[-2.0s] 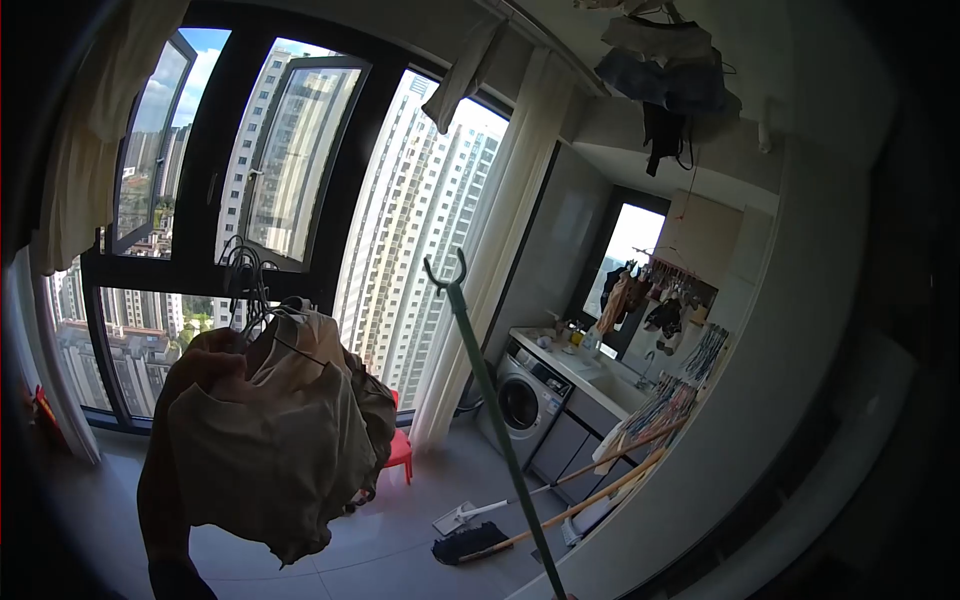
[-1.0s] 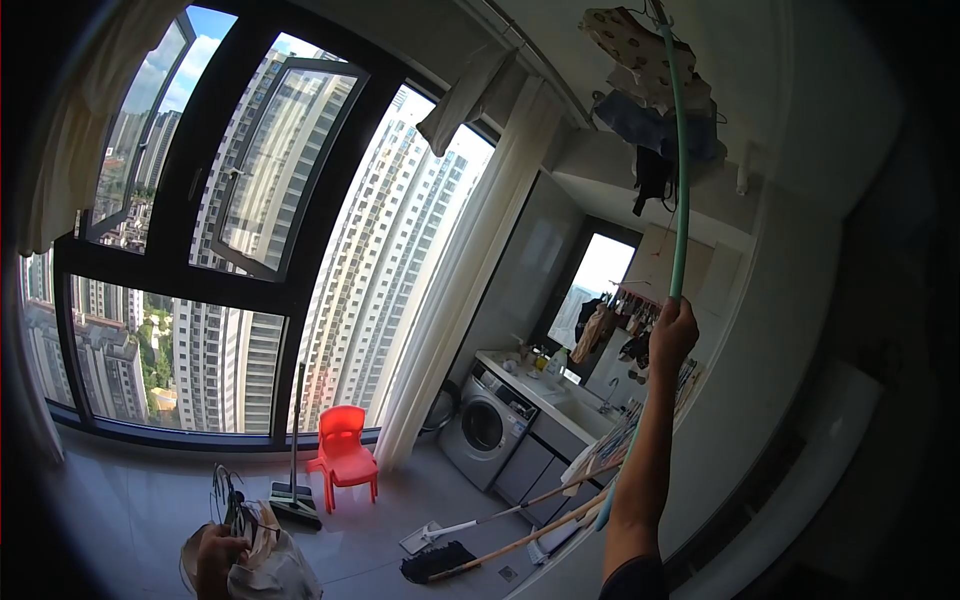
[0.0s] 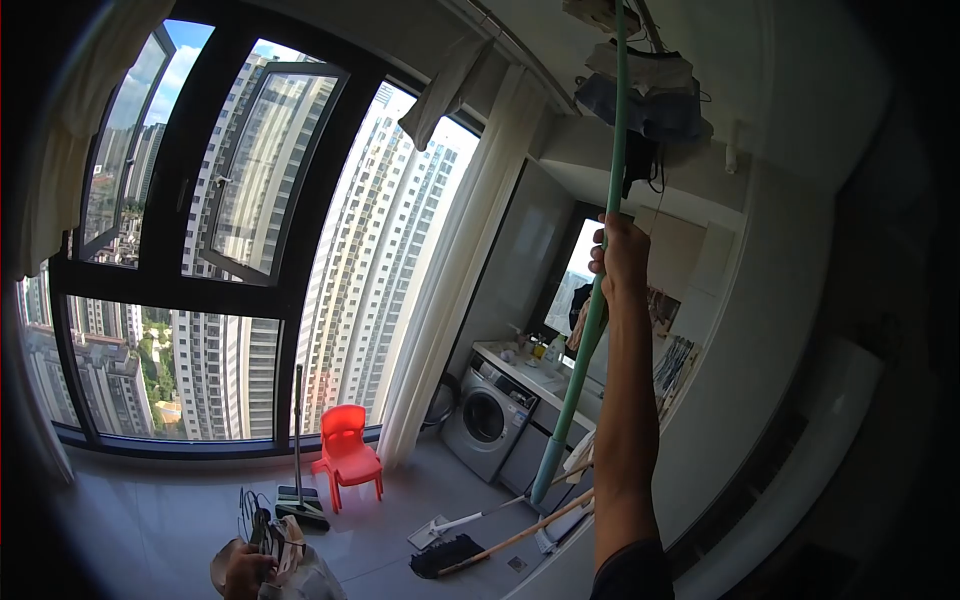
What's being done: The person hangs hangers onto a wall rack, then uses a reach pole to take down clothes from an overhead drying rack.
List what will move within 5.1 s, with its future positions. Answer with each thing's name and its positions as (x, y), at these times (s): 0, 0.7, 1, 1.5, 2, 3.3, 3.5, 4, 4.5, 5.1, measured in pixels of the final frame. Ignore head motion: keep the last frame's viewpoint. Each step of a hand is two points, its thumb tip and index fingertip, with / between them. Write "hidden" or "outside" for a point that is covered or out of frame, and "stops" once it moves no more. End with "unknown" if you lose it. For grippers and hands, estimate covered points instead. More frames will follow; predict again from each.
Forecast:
green reach pole: (614, 207) (579, 250) (569, 335) (452, 509) (448, 538) (673, 265) (667, 262) (665, 254) (628, 235) (606, 313)
bunch of hangers with clothes: (288, 567) (283, 574) (276, 560) (299, 519) (372, 481) (371, 532) (357, 522) (335, 505) (351, 511) (344, 479)
patterned underwear on hanger: (603, 15) (570, 41) (536, 124) (317, 413) (380, 498) (405, 536) (384, 517) (362, 492) (376, 497) (366, 475)
gray underwear on hanger: (642, 69) (642, 69) (642, 69) (642, 69) (642, 69) (642, 69) (642, 69) (633, 72) (619, 65) (586, 153)
left hand: (269, 558)/(267, 556) (258, 552)/(257, 546) (246, 508)/(250, 508) (276, 361)/(293, 376) (353, 419)/(367, 406) (353, 531)/(352, 522) (339, 522)/(338, 514) (326, 508)/(325, 495) (330, 509)/(333, 488) (329, 457)/(334, 450)
right hand: (611, 213)/(601, 220) (560, 295)/(559, 307) (535, 468)/(537, 479) outside outside (667, 297)/(667, 300) (661, 289)/(660, 292) (661, 272)/(660, 278) (623, 245)/(619, 255) (556, 446)/(552, 453)

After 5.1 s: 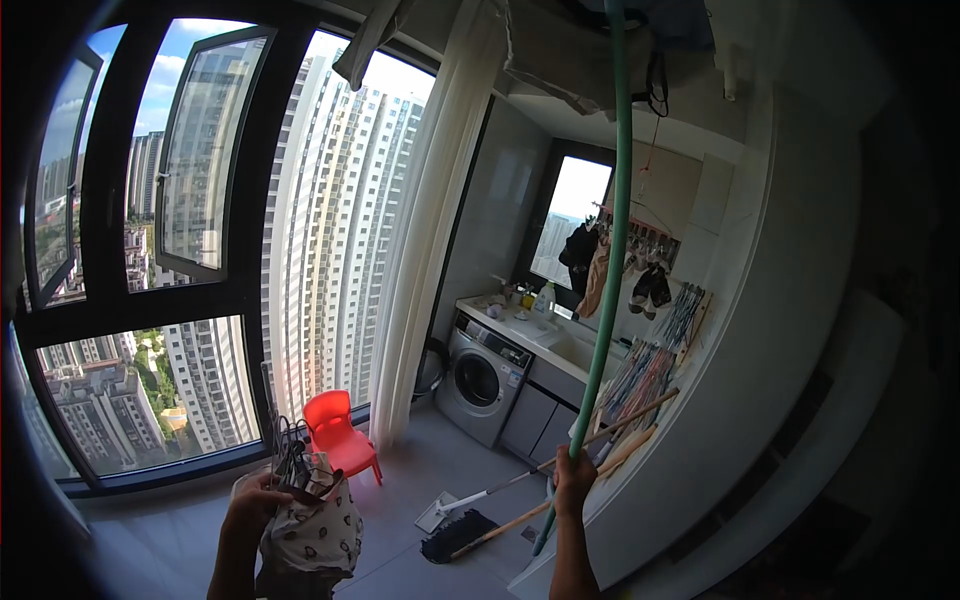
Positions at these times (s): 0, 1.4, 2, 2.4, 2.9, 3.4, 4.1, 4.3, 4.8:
green reach pole: (615, 270) (452, 536) (626, 304) (689, 218) (685, 196) (677, 177) (681, 196) (681, 194) (673, 196)
bunch of hangers with clothes: (309, 522) (336, 509) (294, 514) (266, 544) (233, 556) (240, 546) (255, 543) stops
patterned underwear on hanger: (321, 537) (331, 592) hidden hidden hidden hidden hidden hidden hidden
gray underwear on hanger: (573, 52) (348, 498) (298, 521) (267, 558) (229, 561) (239, 552) (255, 545) (263, 548) (255, 548)
blue underwear on hanger: (672, 26) (672, 26) (672, 26) (672, 26) (672, 26) (604, 5) stops
left hand: (286, 500)/(292, 487) (327, 431)/(332, 425) (269, 480)/(271, 455) (234, 541)/(234, 519) (220, 568)/(219, 558) (227, 560)/(217, 532) (242, 557)/(239, 540) (246, 559)/(241, 541) (244, 559)/(241, 548)
right hand: (563, 449)/(558, 455) outside (624, 509)/(625, 502) (679, 267)/(674, 271) (677, 221)/(673, 232) (670, 199)/(667, 210) (674, 222)/(677, 231) (674, 217)/(677, 226) (665, 222)/(661, 232)

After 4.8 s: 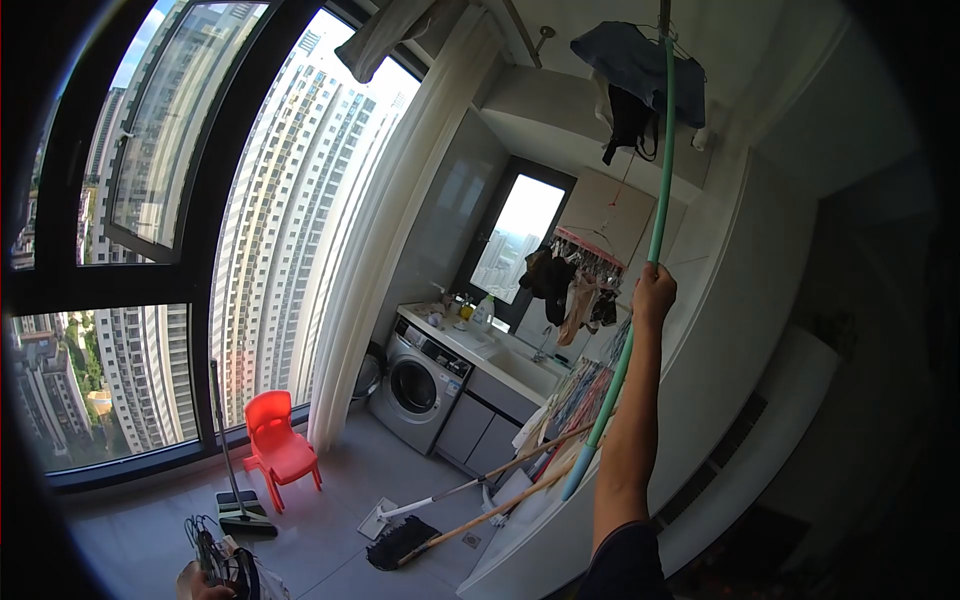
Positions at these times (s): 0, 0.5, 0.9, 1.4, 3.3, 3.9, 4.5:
green reach pole: (657, 243) (661, 237) (631, 220) (589, 297) (519, 460) (670, 286) (678, 267)
bunch of hangers with clothes: (240, 574) (244, 574) (251, 572) (268, 559) (310, 460) (298, 541) (273, 561)
gray underwear on hanger: (270, 586) (275, 587) (283, 584) (287, 574) hidden hidden hidden
blue underwear on hanger: (639, 67) (638, 68) (621, 46) (561, 114) (310, 479) (331, 554) (311, 572)
left hand: (230, 589)/(223, 576) (235, 588)/(227, 573) (240, 586)/(234, 574) (234, 553)/(235, 530) (284, 420)/(287, 408) (266, 534)/(263, 522) (248, 554)/(241, 547)
right hand: (649, 264)/(641, 272) (654, 253)/(647, 262) (625, 229)/(618, 237) (540, 418)/(538, 431) (545, 594)/(547, 595) (660, 320)/(650, 323) (675, 280)/(664, 285)

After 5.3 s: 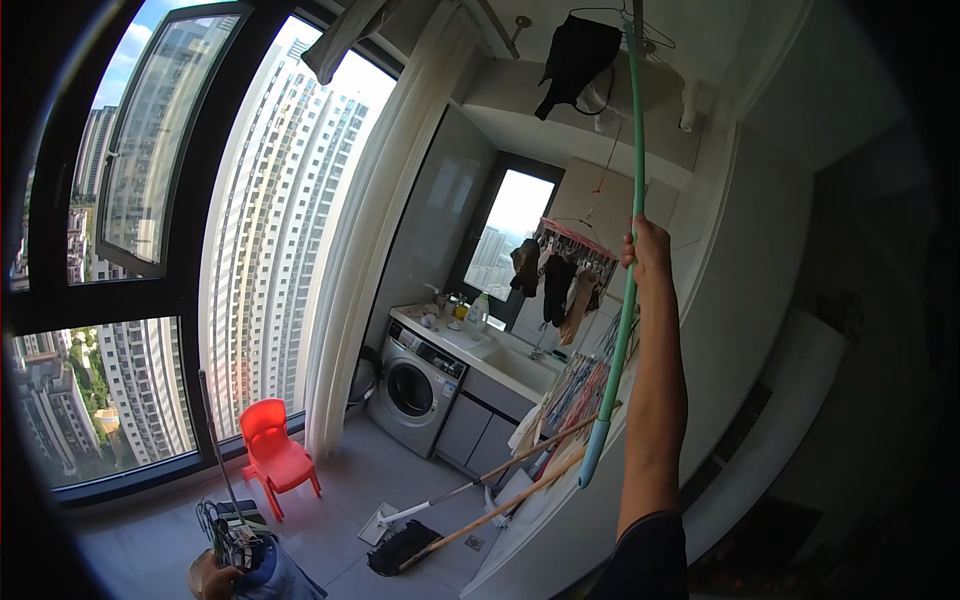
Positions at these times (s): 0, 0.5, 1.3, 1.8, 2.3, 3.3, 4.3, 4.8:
green reach pole: (639, 210) (597, 238) (453, 428) (390, 527) outside (417, 586) (629, 324) (640, 250)
bunch of hangers with clothes: (258, 570) (260, 570) (239, 494) (283, 480) (333, 542) (306, 537) (257, 555) (220, 560)
blue underwear on hanger: (281, 580) (281, 583) (242, 494) (344, 470) (387, 531) (353, 523) (253, 552) (238, 563)
black camisole on hanger: (579, 60) (544, 64) (344, 434) (274, 507) (327, 590) (317, 565) (296, 580) hidden
left hand: (235, 570)/(231, 560) (234, 568)/(229, 557) (220, 425)/(221, 418) (266, 420)/(274, 398) (285, 472)/(314, 492) (281, 508)/(289, 481) (233, 555)/(230, 530) (223, 566)/(215, 559)
right hand: (638, 212)/(629, 223) (588, 256)/(583, 263) (507, 579)/(516, 590) outside outside outside (607, 413)/(600, 412) (637, 260)/(628, 268)

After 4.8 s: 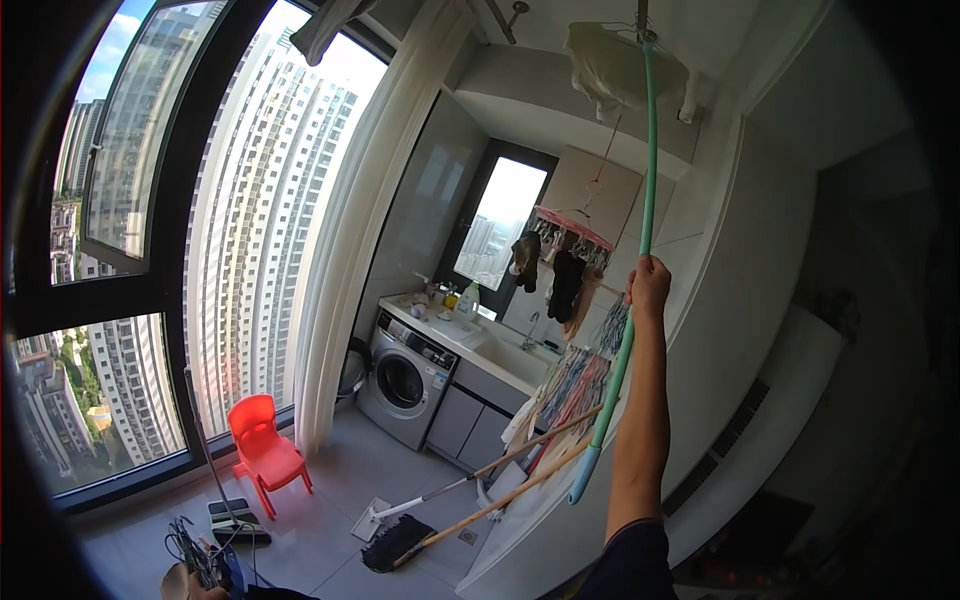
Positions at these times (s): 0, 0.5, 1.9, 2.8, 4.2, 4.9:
green reach pole: (646, 244) (644, 220) (640, 206) (650, 232) stops
bunch of hangers with clothes: (214, 573) (222, 580) (227, 578) (236, 574) (239, 575) (244, 580)
blue underwear on hanger: (233, 574) (239, 581) (241, 580) (248, 576) (251, 578) (254, 583)
left hand: (218, 579)/(209, 571) (225, 580)/(217, 572) (227, 574)/(218, 563) (229, 574)/(221, 562) (236, 580)/(225, 566) (241, 587)/(230, 572)
right hand: (644, 255)/(634, 263) (645, 227)/(634, 230) (638, 214)/(633, 221) (647, 250)/(651, 249) (651, 254)/(653, 251) (652, 245)/(653, 246)

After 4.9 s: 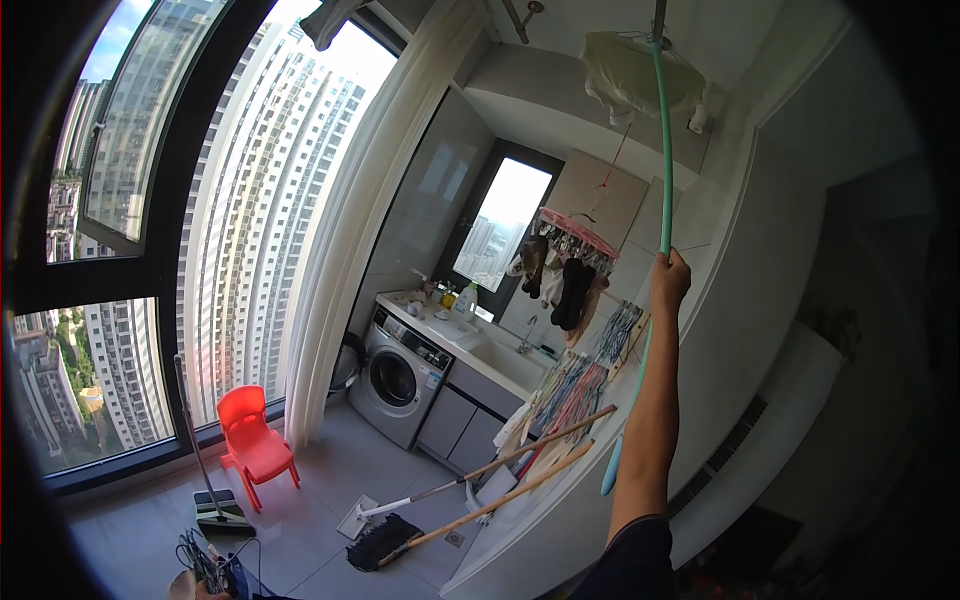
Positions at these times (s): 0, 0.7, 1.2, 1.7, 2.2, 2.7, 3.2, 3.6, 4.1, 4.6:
green reach pole: (666, 240) (634, 218) (595, 271) (526, 402) (412, 503) (364, 546) (385, 568) (476, 501) (640, 323) (647, 246)
bunch of hangers with clothes: (225, 577) (227, 579) (226, 584) (224, 529) (216, 475) (267, 527) (267, 551) (264, 552) (259, 552) (229, 575)
blue underwear on hanger: (235, 580) (240, 584) (223, 579) (224, 499) (196, 428) hidden hidden hidden hidden hidden
black camisole on hanger: hidden hidden outside (245, 568) (238, 520) (270, 566) (281, 593) hidden hidden hidden
cream underwear on hanger: (642, 72) (630, 52) (605, 77) (466, 273) (305, 433) (305, 495) (294, 522) (290, 536) (286, 552) (255, 570)
left hand: (222, 585)/(211, 568) (218, 584)/(206, 566) (206, 582)/(201, 557) (184, 491)/(190, 473) (207, 390)/(217, 380) (252, 455)/(258, 454) (252, 486)/(260, 486) unknown
right hand: (662, 253)/(662, 254) (629, 232)/(626, 229) (561, 347)/(562, 344) (503, 540)/(504, 552) outside outside outside unknown

